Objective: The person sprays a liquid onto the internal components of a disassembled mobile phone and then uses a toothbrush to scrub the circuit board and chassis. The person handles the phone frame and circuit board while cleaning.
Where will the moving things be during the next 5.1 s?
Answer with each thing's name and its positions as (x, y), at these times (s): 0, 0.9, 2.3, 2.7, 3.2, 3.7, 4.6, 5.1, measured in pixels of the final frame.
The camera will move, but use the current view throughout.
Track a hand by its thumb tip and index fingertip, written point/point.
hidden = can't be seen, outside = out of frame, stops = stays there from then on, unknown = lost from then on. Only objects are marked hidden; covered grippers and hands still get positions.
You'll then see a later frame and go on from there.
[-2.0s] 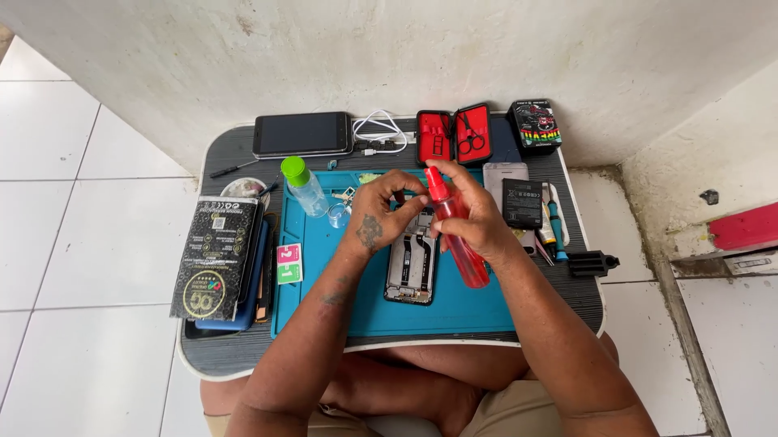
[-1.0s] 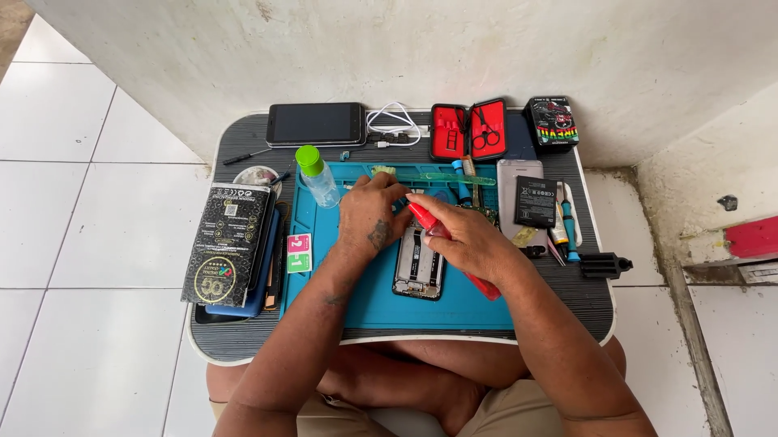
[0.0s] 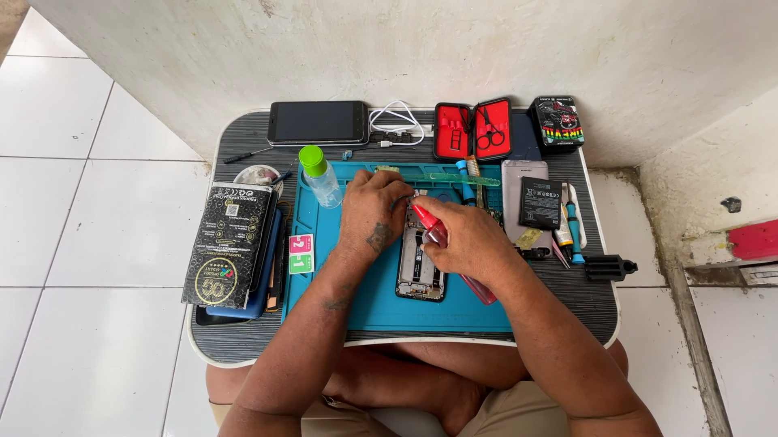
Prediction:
red spray bottle: (455, 254) (457, 254) (460, 270) (463, 273) (464, 277) (462, 279) (460, 280) (458, 284)
right hand: (428, 248)/(413, 195) (428, 247)/(414, 197) (429, 265)/(408, 217) (434, 263)/(410, 221) (433, 268)/(408, 228) (432, 269)/(404, 232) (427, 274)/(402, 235) (428, 284)/(399, 245)

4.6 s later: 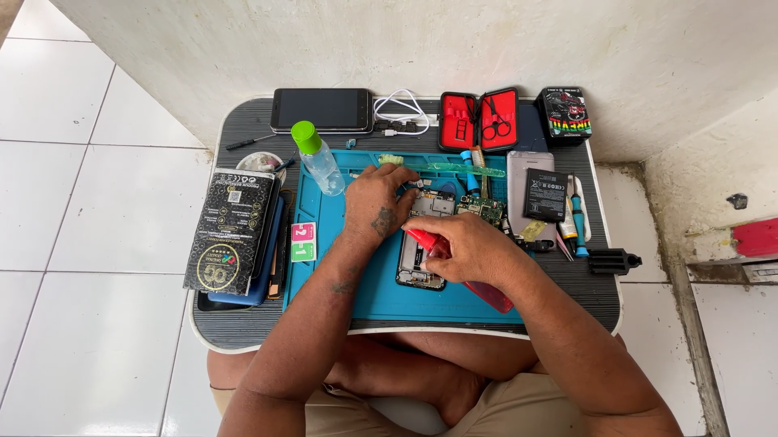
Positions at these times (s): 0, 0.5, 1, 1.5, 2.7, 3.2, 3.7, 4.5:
red spray bottle: (462, 271) (460, 275) (459, 281) (458, 274) (461, 267) (462, 265) (464, 262) (467, 247)
disassembled phone frame: (425, 240) (425, 240) (425, 240) (425, 240) (425, 240) (425, 240) (430, 230) (424, 200)
left hand: (415, 189)/(416, 179) (411, 187)/(416, 176) (415, 191)/(417, 172) (415, 189)/(417, 171) (403, 181)/(409, 167) (403, 178)/(409, 165) (406, 188)/(406, 160) (402, 174)/(414, 164)
right hand: (429, 264)/(404, 225) (430, 274)/(401, 235) (429, 283)/(398, 243) (428, 276)/(395, 237) (430, 271)/(400, 233) (432, 268)/(404, 232) (432, 268)/(406, 230) (438, 246)/(414, 199)

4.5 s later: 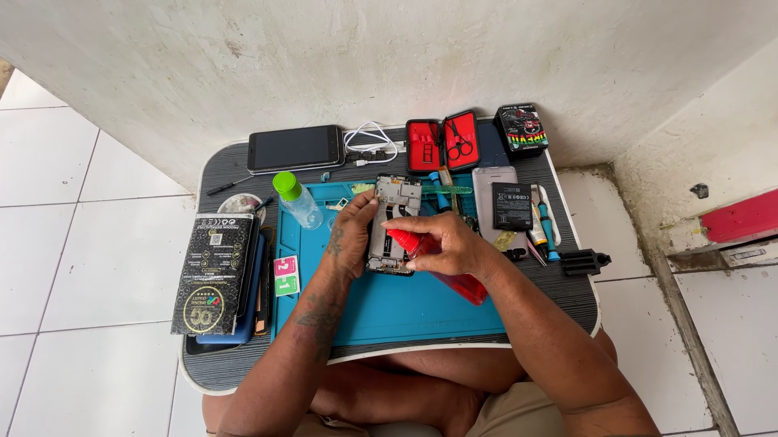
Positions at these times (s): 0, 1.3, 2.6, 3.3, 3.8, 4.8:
red spray bottle: (440, 265) (429, 271) (434, 284) (447, 272) (443, 276) (448, 263)
disassembled phone frame: (394, 225) (387, 205) (383, 205) stops
left hand: (375, 201)/(385, 190) (355, 180)/(377, 180) (355, 180)/(379, 179) (338, 187)/(366, 182) (337, 180)/(370, 180) (330, 188)/(368, 179)
right hand: (413, 267)/(385, 224) (402, 265)/(379, 226) (408, 282)/(375, 251) (425, 275)/(392, 236) (420, 278)/(384, 244) (428, 266)/(398, 226)

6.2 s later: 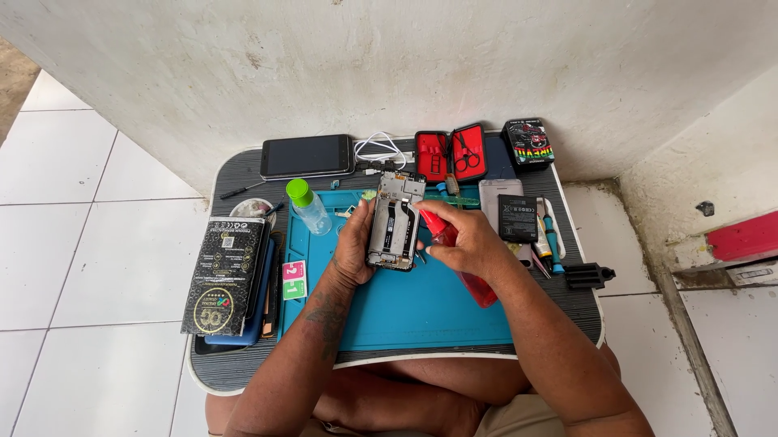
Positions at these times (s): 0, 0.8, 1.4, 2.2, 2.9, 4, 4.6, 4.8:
red spray bottle: (459, 257) (462, 255) (463, 254) (464, 247) (461, 246) (455, 228) (412, 214) (380, 218)
disassembled phone frame: (395, 221) (400, 226) (402, 227) (405, 230) (390, 215) (385, 210) (409, 246) (407, 249)
left hand: (367, 193)/(392, 189) (376, 202)/(402, 192) (379, 205)/(405, 195) (388, 212)/(411, 200) (356, 199)/(385, 182) (351, 189)/(377, 178) (386, 213)/(404, 212) (374, 210)/(392, 199)
right hand: (438, 255)/(416, 212) (438, 249)/(422, 205) (438, 245)/(426, 202) (440, 231)/(438, 188) (445, 231)/(440, 185) (443, 211)/(466, 163) (407, 204)/(449, 150) (365, 212)/(401, 157)

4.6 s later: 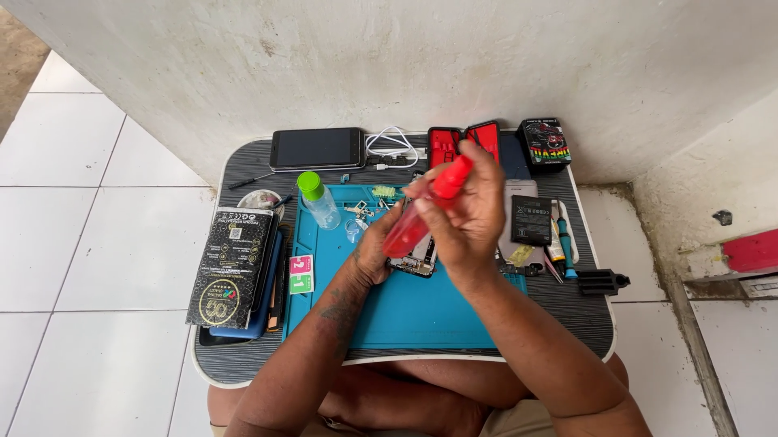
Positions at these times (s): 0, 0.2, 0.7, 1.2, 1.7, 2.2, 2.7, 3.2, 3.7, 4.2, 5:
red spray bottle: (424, 211) (390, 213) (305, 231) (319, 226) stops
disassembled phone frame: (417, 243) (415, 246) (388, 221) (403, 218) (416, 218) (416, 222) (422, 206) (398, 201) (397, 200) (395, 201) (401, 206)
green toothbrush: (432, 198) (432, 198) (432, 198) (432, 198) (432, 198) (432, 198) (432, 198) (432, 198) (427, 193) (438, 174) (420, 192)
left hand: (394, 208)/(413, 208) (383, 205)/(402, 195) (284, 239)/(300, 177) (262, 249)/(266, 186) (278, 254)/(277, 196) (300, 246)/(300, 186) (325, 220)/(364, 178) (375, 188)/(391, 167) (375, 185)/(392, 168) (362, 180)/(389, 168) (369, 185)/(400, 175)
right hand: (421, 200)/(467, 146) (378, 207)/(417, 152) (284, 234)/(298, 184) (304, 219)/(310, 193) (302, 228)/(304, 203) (304, 234)/(304, 185) (342, 232)/(343, 184) (451, 195)/(444, 181) (446, 208)/(439, 191) (458, 189)/(449, 172) (447, 212)/(431, 190)

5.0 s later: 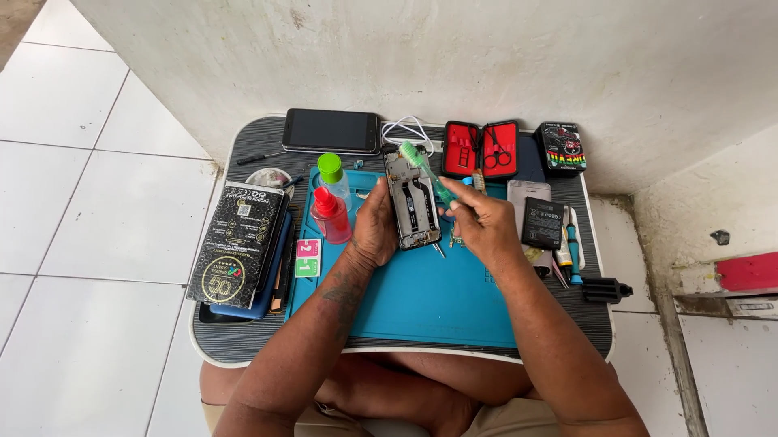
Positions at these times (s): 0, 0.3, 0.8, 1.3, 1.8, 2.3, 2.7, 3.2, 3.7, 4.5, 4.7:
green toothbrush: (439, 186) (432, 194) (437, 196) (457, 186) (465, 184) (465, 183) (462, 183) (464, 182) (464, 186) (466, 192) (470, 192)
right hand: (459, 208)/(445, 185) (446, 210)/(434, 188) (446, 209)/(436, 190) (461, 201)/(453, 182) (473, 194)/(463, 178) (471, 194)/(462, 178) (466, 199)/(456, 183) (464, 199)/(453, 181) (465, 203)/(454, 185) (474, 209)/(464, 193) (474, 209)/(463, 193)

